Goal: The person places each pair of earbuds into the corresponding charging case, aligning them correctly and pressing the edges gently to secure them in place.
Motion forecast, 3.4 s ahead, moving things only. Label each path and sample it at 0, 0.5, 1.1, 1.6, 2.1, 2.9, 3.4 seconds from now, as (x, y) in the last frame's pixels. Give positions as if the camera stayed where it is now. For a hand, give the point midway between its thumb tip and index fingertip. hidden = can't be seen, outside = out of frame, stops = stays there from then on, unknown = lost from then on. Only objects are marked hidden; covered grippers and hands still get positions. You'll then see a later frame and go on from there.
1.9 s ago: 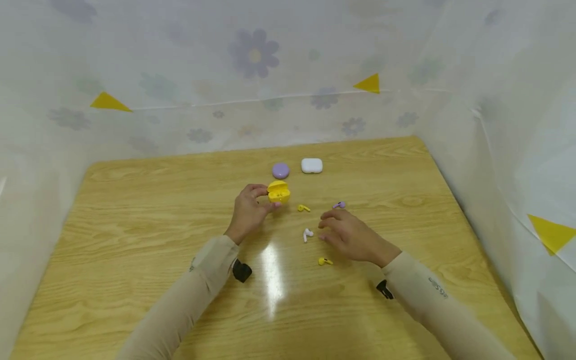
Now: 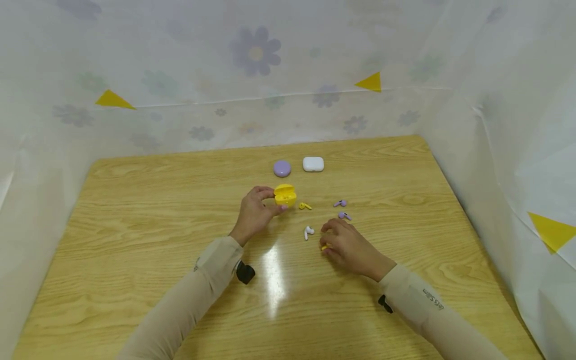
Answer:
yellow earbud: (324, 248) (321, 225) (289, 193) (288, 195) (289, 197) stops
left hand: (285, 203) (288, 205) (296, 205) (297, 206) (298, 205) (297, 206) (292, 206)
right hand: (325, 251) (322, 226) (293, 195) (291, 196) (292, 200) (292, 196) (307, 165)

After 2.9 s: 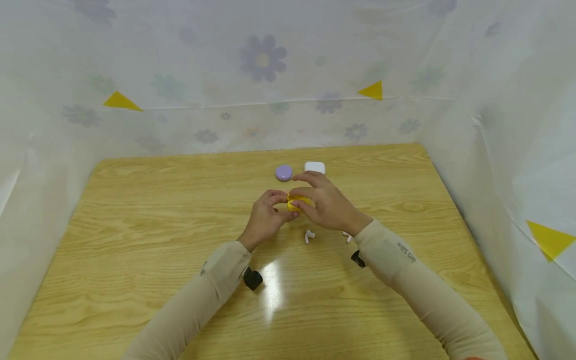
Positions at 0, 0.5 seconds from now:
right hand: (295, 199) (310, 169)

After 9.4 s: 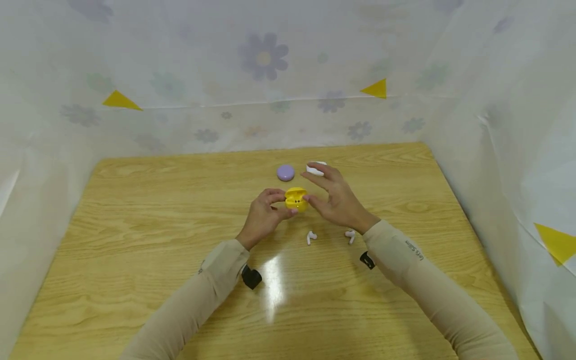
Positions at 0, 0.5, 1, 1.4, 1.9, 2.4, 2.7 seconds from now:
yellow charging case: (296, 199) (296, 200) (296, 200) (294, 202) (276, 191) (239, 180) (236, 177)
left hand: (296, 207) (297, 207) (298, 205) (298, 205) (273, 192) (235, 178) (231, 180)
right hand: (305, 187) (301, 200) (300, 202) (300, 204) (306, 204) (341, 201) (349, 205)

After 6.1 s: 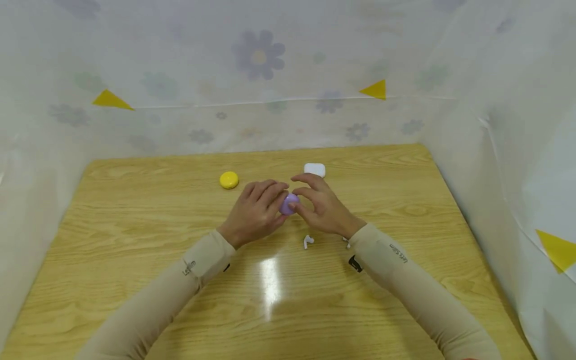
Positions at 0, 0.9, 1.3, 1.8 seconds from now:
left hand: (290, 201) (284, 208) (285, 212) (285, 215)

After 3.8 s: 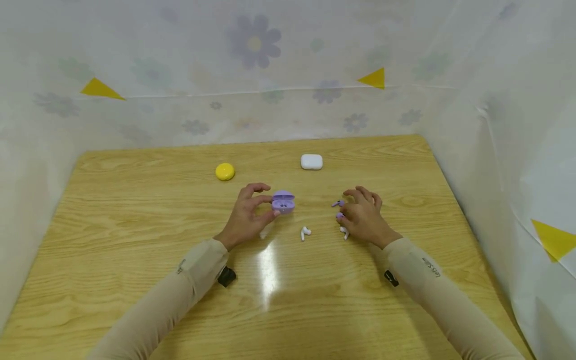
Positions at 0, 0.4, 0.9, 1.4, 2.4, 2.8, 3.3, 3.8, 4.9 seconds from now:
purple earbud: (340, 216) (339, 216) (333, 205) (308, 193) (286, 193) (285, 193) (285, 195) stops
left hand: (279, 209) (281, 210) (282, 211) (285, 210) (290, 204) stops
right hand: (342, 219) (341, 218) (335, 207) (310, 197) (288, 196) stops

